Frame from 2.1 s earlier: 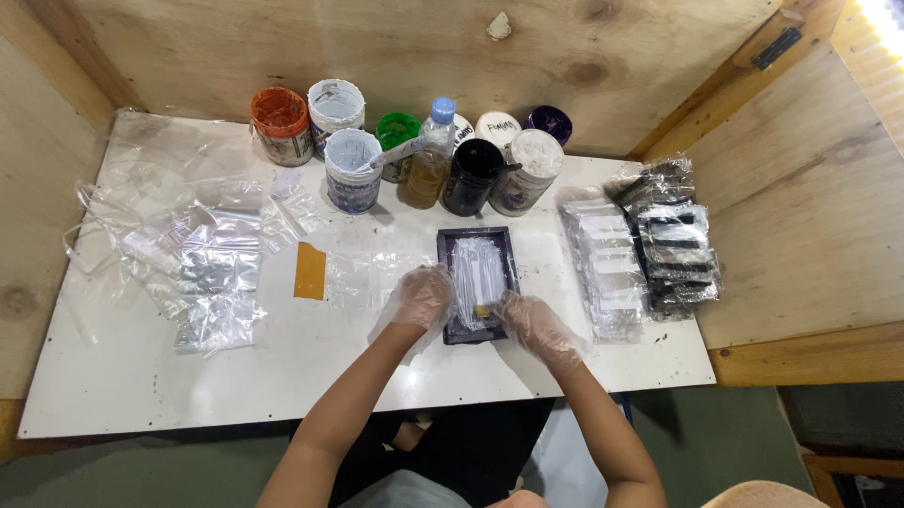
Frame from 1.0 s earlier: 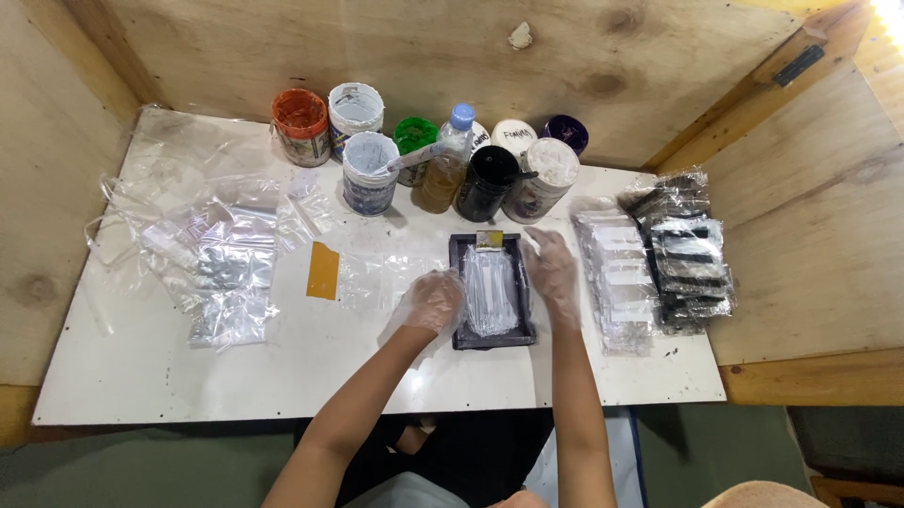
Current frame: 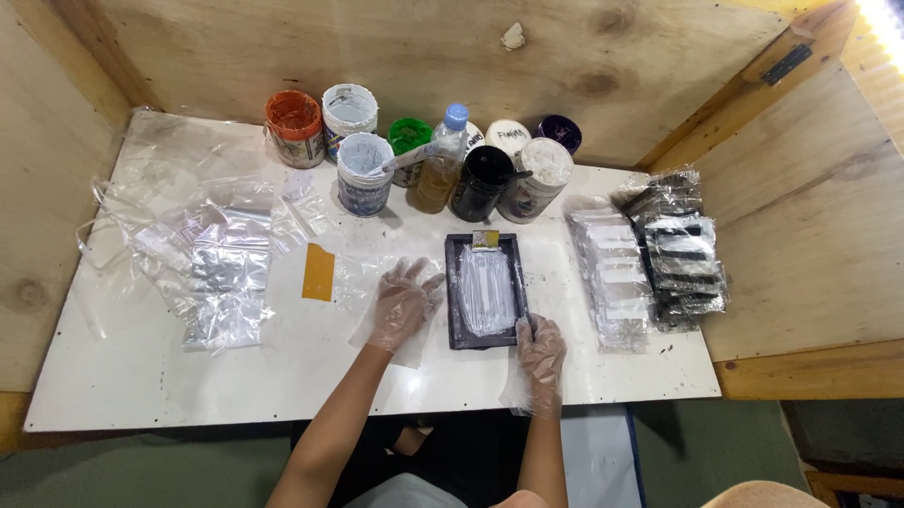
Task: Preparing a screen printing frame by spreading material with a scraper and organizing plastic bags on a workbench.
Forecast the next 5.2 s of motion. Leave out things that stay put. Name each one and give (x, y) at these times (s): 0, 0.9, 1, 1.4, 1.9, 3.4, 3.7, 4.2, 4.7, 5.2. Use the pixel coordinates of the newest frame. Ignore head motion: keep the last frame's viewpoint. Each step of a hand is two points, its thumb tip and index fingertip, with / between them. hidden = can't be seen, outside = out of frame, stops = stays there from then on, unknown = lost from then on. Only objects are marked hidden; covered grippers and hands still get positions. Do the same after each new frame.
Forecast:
dark screen printing frame: (486, 291) (531, 274) (528, 275) (523, 277) (455, 279) (446, 288) stops
small yellow scraper: (486, 238) (486, 238) (486, 238) (486, 238) (486, 238) (486, 238) (486, 238) (457, 243) (445, 263) (448, 283)
left hand: (388, 271)/(416, 256) (391, 271)/(416, 256) (388, 265)/(420, 254) (393, 272)/(416, 256) (418, 292)/(410, 278) (415, 282)/(397, 273) (412, 279)/(393, 270) (416, 279)/(390, 267) (406, 281)/(397, 273) (408, 276)/(402, 289)
right hand: (524, 320)/(526, 317) (554, 321)/(552, 319) (554, 320)/(556, 318) (550, 318)/(554, 315) (493, 310)/(494, 311) (478, 316)/(489, 311) (477, 267)/(485, 255) (458, 239)/(460, 228) (460, 261)/(462, 264) (457, 272)/(457, 285)

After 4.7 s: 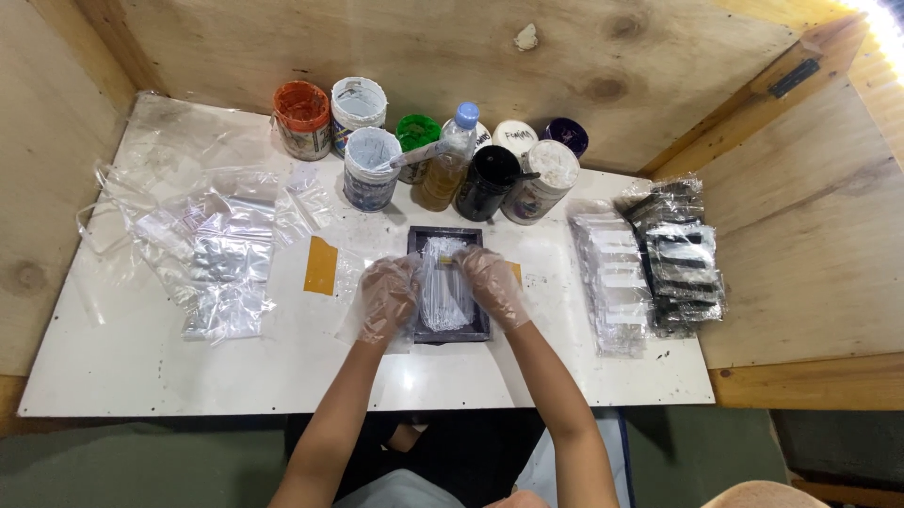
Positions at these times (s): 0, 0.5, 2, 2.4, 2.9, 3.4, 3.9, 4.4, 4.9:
small yellow scraper: (449, 260) (450, 280) (453, 288) (454, 311) (452, 260) (447, 289) (455, 316) (457, 294) (449, 294)
right hand: (463, 259)/(465, 261) (460, 269)/(459, 282) (459, 291)/(463, 292) (466, 317)/(471, 312) (454, 272)/(462, 270) (468, 291)/(468, 293) (467, 308)/(472, 318) (465, 302)/(471, 301) (458, 299)/(465, 304)

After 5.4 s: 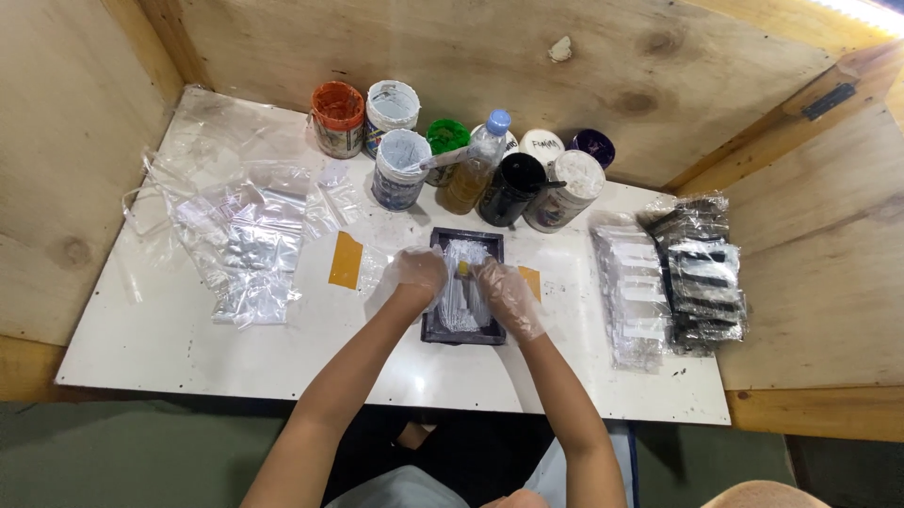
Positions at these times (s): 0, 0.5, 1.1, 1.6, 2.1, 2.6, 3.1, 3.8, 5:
dark screen printing frame: (465, 285) (462, 285) (465, 286) (468, 284) (469, 285) (467, 287) (468, 288) (467, 286) (441, 269)
small yellow scraper: (468, 268) (468, 321) (470, 246) (481, 242) (510, 243) stops
left hand: (428, 273)/(432, 275) (426, 271)/(430, 273) (428, 267)/(433, 268) (436, 265)/(437, 269) (433, 270)/(434, 275) (422, 265)/(419, 264) (428, 289)/(427, 289) (431, 291)/(427, 288) (414, 276)/(399, 278)
right hand: (488, 275)/(484, 276) (492, 312)/(499, 313) (471, 242)/(476, 233) (480, 232)/(485, 230) (537, 266)/(530, 263) (541, 277)/(531, 277) (516, 275)/(511, 284) (511, 279)/(511, 285) (513, 278)/(522, 292)

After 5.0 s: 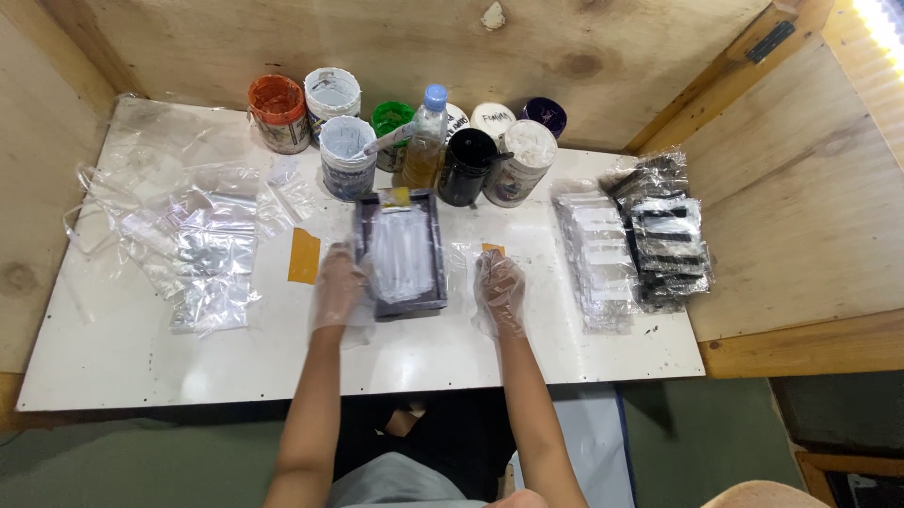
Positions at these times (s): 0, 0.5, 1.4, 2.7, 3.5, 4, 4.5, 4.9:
dark screen printing frame: (400, 254) (343, 261) (388, 261) stops
small yellow scraper: (394, 198) (394, 198) (394, 198) (394, 198) (353, 220) (351, 238) (344, 265) (321, 233)
left hand: (372, 264)/(358, 268) (316, 272)/(295, 256) (361, 268)/(342, 250) (368, 292)/(360, 246) (346, 251)/(348, 250) (342, 245)/(347, 247) stops
right hand: (477, 255)/(488, 269) (484, 258)/(491, 264) (508, 254)/(498, 251) (430, 232)/(423, 222) (408, 232)/(407, 229) (429, 236)/(414, 232) (433, 263)/(413, 265) (422, 241)/(401, 237)

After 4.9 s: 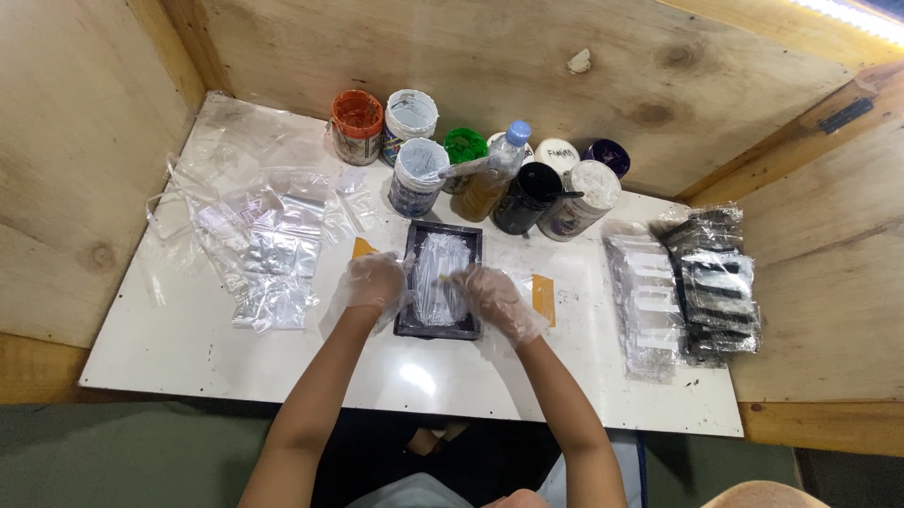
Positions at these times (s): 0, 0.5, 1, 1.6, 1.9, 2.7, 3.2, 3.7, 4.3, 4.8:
small yellow scraper: (448, 279) (446, 280) (441, 315) (448, 263) (448, 283) (444, 256) (442, 295) (459, 274) (446, 281) (441, 317)
right hand: (475, 269)/(457, 263) (469, 283)/(464, 273) (467, 302)/(484, 312) (477, 261)/(469, 251) (479, 279)/(464, 275) (479, 262)/(472, 245) (467, 284)/(470, 287) (483, 273)/(459, 259) (483, 273)/(472, 270) (470, 311)/(446, 307)

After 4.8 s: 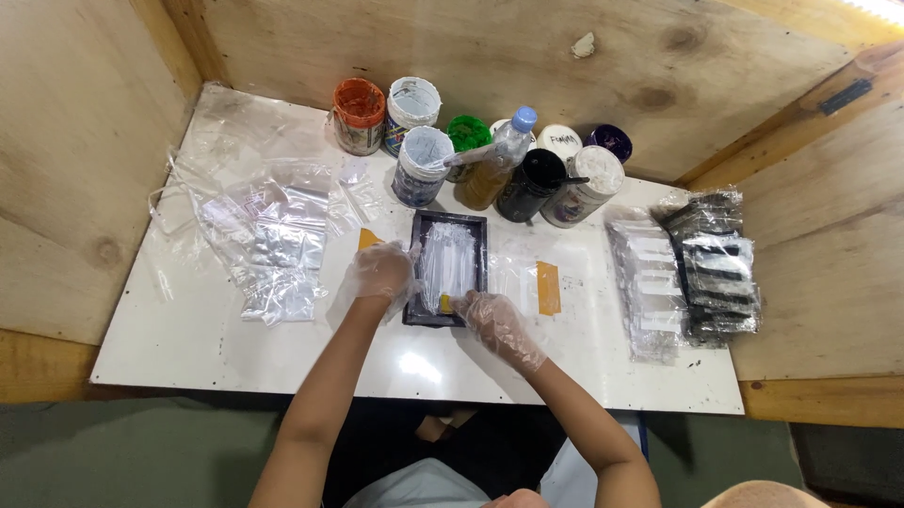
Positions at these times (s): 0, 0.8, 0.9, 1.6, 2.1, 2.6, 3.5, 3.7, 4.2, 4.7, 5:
dark screen printing frame: (446, 268) (448, 266) (448, 267) (449, 267) (449, 270) (446, 267) (454, 269) (449, 269) (433, 266) (368, 262) (390, 265)
small yellow scraper: (449, 303) (450, 256) (450, 262) (458, 245) (451, 220) (460, 217) stops
left hand: (402, 249)/(401, 258) (400, 256)/(399, 259) (401, 253)/(400, 258) (403, 249)/(401, 256) (399, 253)/(403, 260) (402, 260)/(395, 268) (423, 273)/(418, 264) (409, 275)/(410, 265) (388, 237)/(395, 247) (343, 263)/(325, 253) (367, 271)/(350, 253)
right hand: (477, 297)/(454, 294) (487, 257)/(479, 246) (486, 263)/(478, 252) (458, 252)/(457, 251) (450, 210)/(459, 212) (530, 235)/(519, 229) (525, 282)/(541, 274) (526, 281)/(542, 270) (529, 279)/(544, 276) (528, 276)/(539, 279) (527, 276)/(536, 286)

